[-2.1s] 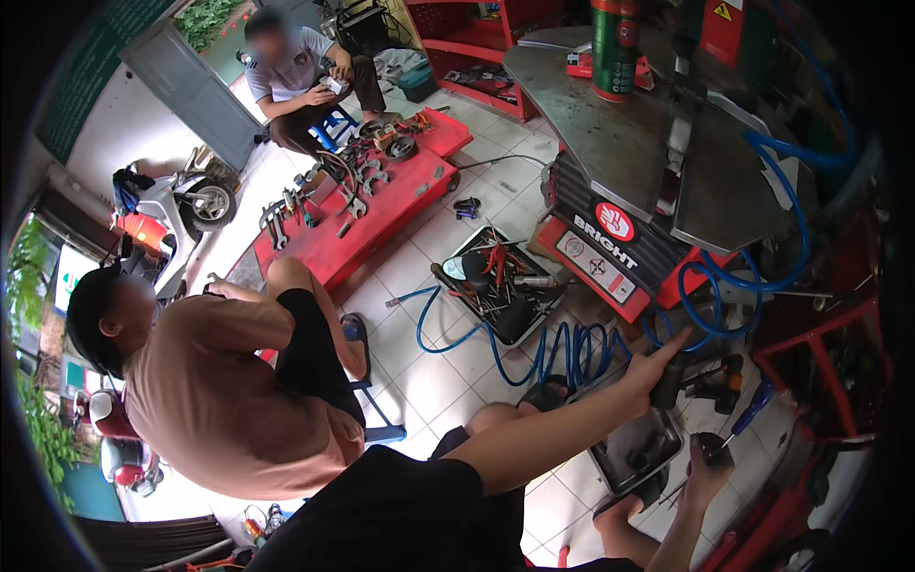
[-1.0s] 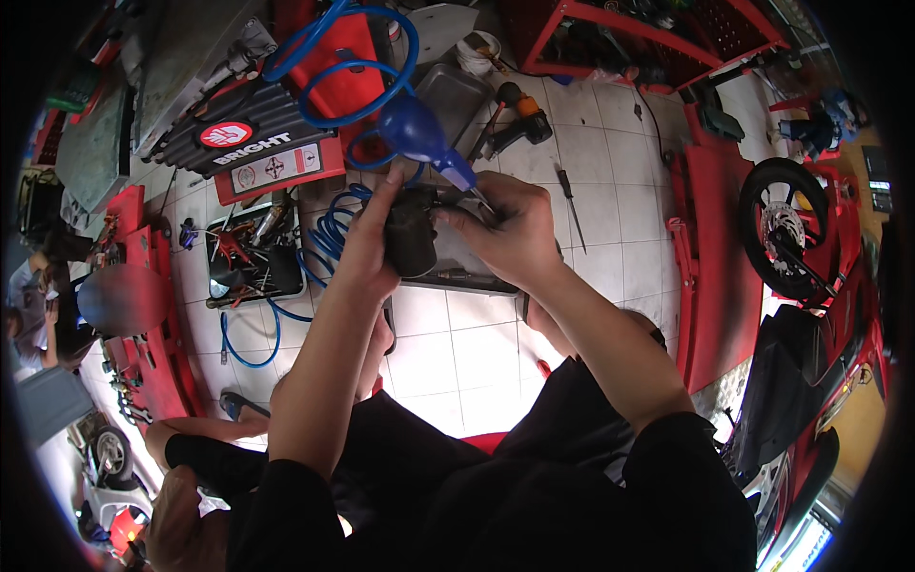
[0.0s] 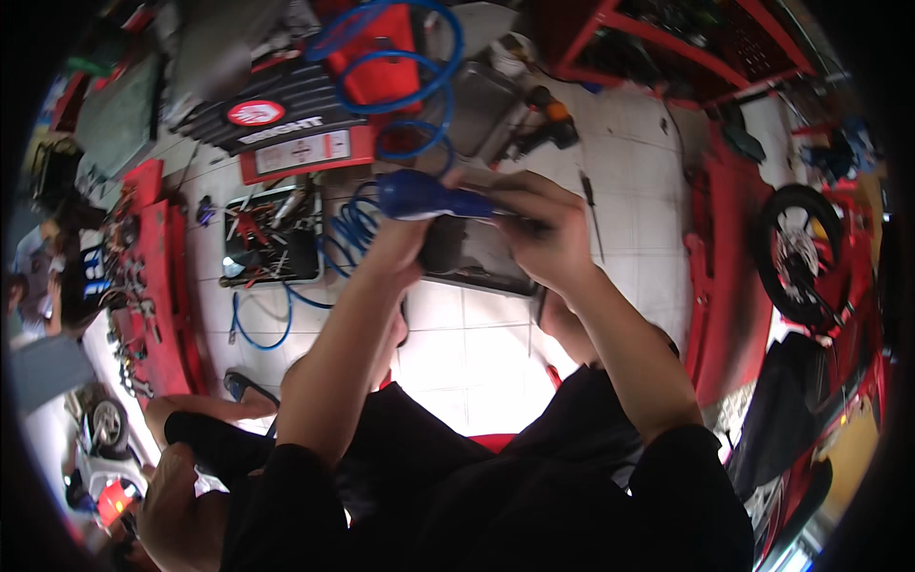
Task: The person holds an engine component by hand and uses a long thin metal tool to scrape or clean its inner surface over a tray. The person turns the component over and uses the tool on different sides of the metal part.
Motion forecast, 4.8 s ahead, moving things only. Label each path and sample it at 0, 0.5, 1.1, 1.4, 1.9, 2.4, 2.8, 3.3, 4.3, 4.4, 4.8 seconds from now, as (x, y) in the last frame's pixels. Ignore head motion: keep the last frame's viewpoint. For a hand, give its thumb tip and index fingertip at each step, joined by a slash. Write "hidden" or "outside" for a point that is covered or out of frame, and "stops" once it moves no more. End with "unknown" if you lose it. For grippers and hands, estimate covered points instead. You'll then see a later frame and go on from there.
black cylindrical motor component: (445, 240) (481, 243) (477, 248) (481, 249) (486, 248) (484, 250) (490, 251) stops
long blue-handled screwdriver: (486, 209) (525, 200) (540, 218) (534, 229) (543, 234) (543, 242) (542, 250) (544, 268) (559, 276) stops
left hand: (451, 172)/(471, 178) (484, 189)/(479, 187) (492, 179)/(487, 178) (498, 182)/(492, 184) (498, 180)/(499, 177) (501, 179)/(503, 185) (502, 183)/(507, 193) (496, 179)/(509, 196) (506, 182)/(515, 195) stops
right hand: (503, 218)/(494, 195) (516, 220)/(521, 202) (547, 223)/(535, 208) (542, 219)/(532, 208) (546, 221)/(543, 209) (536, 216)/(543, 208) (534, 219)/(544, 213) (526, 224)/(533, 214) (539, 219)/(542, 214) (537, 222)/(542, 216) (533, 224)/(548, 218)

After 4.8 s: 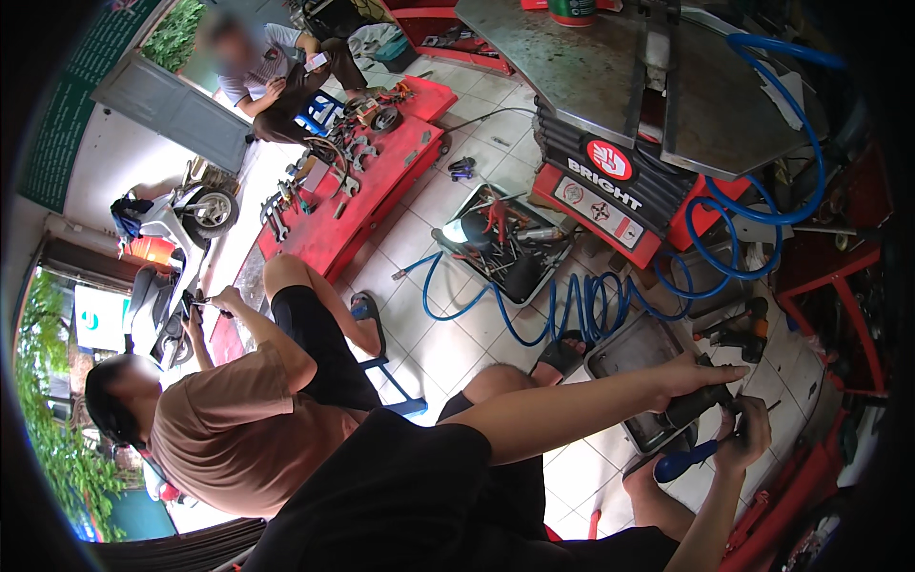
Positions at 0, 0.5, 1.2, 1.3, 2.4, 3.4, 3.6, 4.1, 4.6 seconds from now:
black cylindrical motor component: (695, 405) (693, 403) (692, 403) (693, 404) (696, 410) (706, 401) (709, 389) stops
long blue-handled screwdriver: (716, 445) (715, 446) (715, 446) (717, 447) (710, 443) (724, 425) (724, 421) hidden hidden
left hand: (743, 371)/(721, 376) (739, 366)/(723, 382) (739, 369)/(723, 372) (741, 369)/(725, 369) (739, 376)/(717, 384) (750, 373)/(741, 369) (744, 359)/(735, 360) (747, 360)/(734, 348) (749, 365)/(737, 349)
right hand: (728, 401)/(736, 404) (729, 401)/(736, 404) (732, 402)/(736, 401) (729, 404)/(734, 403) (714, 410)/(734, 409) (731, 404)/(749, 403) (728, 396)/(744, 395) (734, 395)/(751, 392) (737, 397)/(753, 391)

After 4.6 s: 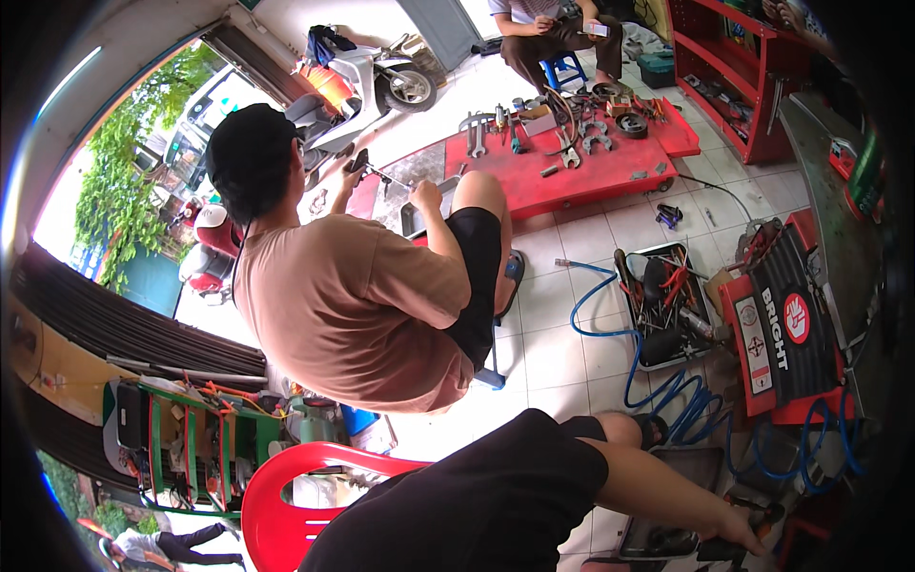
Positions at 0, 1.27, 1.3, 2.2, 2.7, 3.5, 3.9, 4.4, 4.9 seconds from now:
black cylindrical motor component: (722, 549) (714, 555) (716, 557) (723, 509) (720, 512) (710, 517) (705, 526) (706, 537) (714, 546)
left hand: (759, 548)/(757, 531) (753, 557)/(747, 539) (756, 558)/(751, 544) (763, 483)/(745, 511) (762, 489)/(739, 512) (752, 495)/(726, 521) (746, 504)/(721, 531) (746, 521)/(723, 547) (756, 528)/(731, 546)
right hand: (733, 565)/(742, 569) (725, 562)/(742, 565) (725, 559)/(744, 562) outside/(771, 569) outside outside/(762, 570) outside/(756, 570) outside/(751, 571) outside

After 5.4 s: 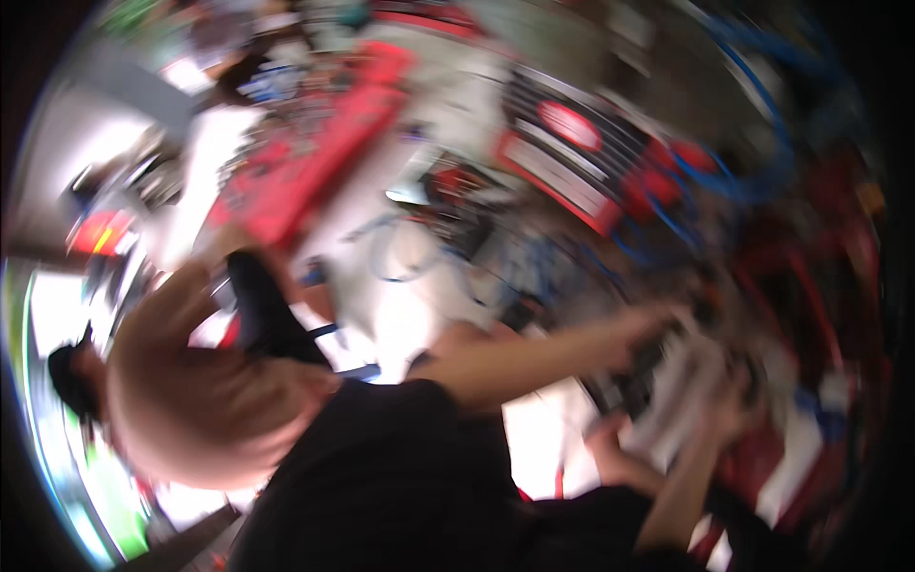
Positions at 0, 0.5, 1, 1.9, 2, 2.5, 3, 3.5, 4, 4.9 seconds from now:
black cylindrical motor component: (650, 350) (637, 306) (633, 282) (645, 296) (644, 300) (610, 269) (636, 306) (633, 325) (637, 328) (627, 310)
long blue-handled screwdriver: (793, 396) (770, 387) (659, 342) (572, 335) (580, 337) (639, 349) (681, 321) (670, 317) (666, 316) (622, 301)
left hand: (681, 301)/(675, 317) (656, 252)/(657, 279) (641, 219)/(654, 249) (643, 241)/(643, 260) (645, 232)/(650, 256) (612, 211)/(622, 235) (644, 256)/(656, 284) (643, 276)/(657, 295) (649, 283)/(661, 299) (639, 269)/(654, 289)
right hand: (733, 367)/(739, 361) (739, 364)/(747, 356) (651, 334)/(641, 343) (551, 330)/(561, 330) (571, 335)/(581, 334) (618, 353)/(618, 360) (662, 322)/(667, 322) (652, 325)/(659, 327) (652, 324)/(658, 320) (626, 321)/(646, 307)

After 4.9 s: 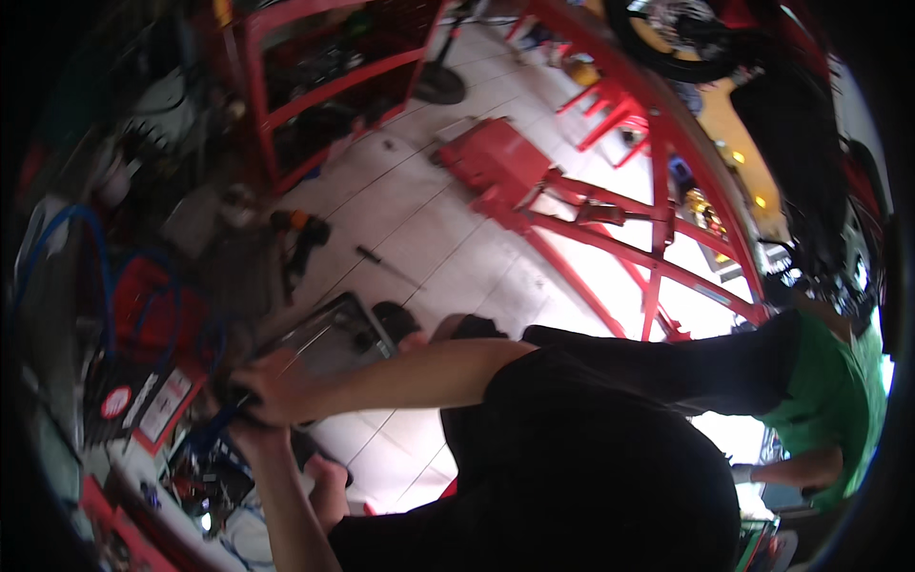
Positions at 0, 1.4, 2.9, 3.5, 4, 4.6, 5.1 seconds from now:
black cylindrical motor component: (246, 400) (262, 361) (263, 356) (265, 349) (261, 390) stops
long blue-handled screwdriver: (233, 410) (256, 353) (255, 344) (255, 347) (253, 385) (255, 393) (255, 393)
left hand: (207, 383)/(228, 365) (218, 353)/(235, 336) (219, 352)/(243, 343) (236, 347)/(252, 342) (214, 378)/(228, 357) stops
right hand: (254, 406)/(242, 381) (261, 347)/(249, 337) (263, 344)/(251, 334) (252, 357)/(250, 346) (260, 384)/(241, 369) stops

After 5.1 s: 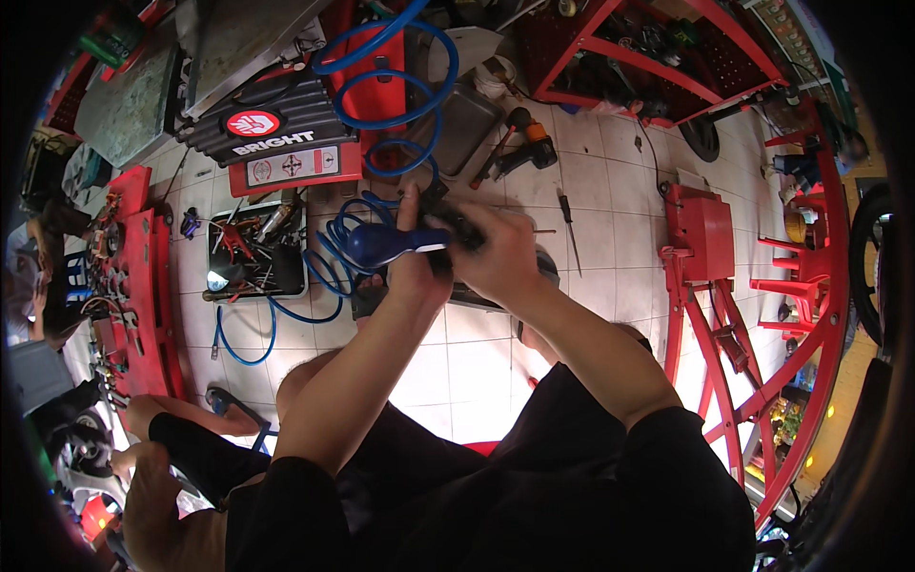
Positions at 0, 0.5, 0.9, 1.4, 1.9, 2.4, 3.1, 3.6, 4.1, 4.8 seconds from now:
black cylindrical motor component: (440, 236) (410, 215) (410, 217) (410, 215) (413, 215) (413, 219) (449, 227) (473, 238) (479, 268) (477, 276)
long blue-handled screwdriver: (449, 239) (574, 189) (506, 314) (487, 328) (486, 334) (483, 340) (496, 354) (497, 367) (489, 418) (455, 434)
left hand: (402, 189)/(433, 185) (366, 177)/(402, 178) (371, 168)/(410, 178) (371, 166)/(414, 178) (375, 165)/(417, 182) (376, 168)/(417, 189) (410, 170)/(450, 195) (447, 186)/(479, 217) (454, 209)/(490, 242) (445, 215)/(478, 244)
right hand: (453, 235)/(451, 206) (544, 201)/(540, 184) (494, 304)/(481, 300) (479, 331)/(461, 316) (477, 331)/(461, 317) (475, 335)/(457, 323) (489, 332)/(487, 327) (485, 375)/(446, 359) (487, 416)/(452, 417) (481, 412)/(447, 410)

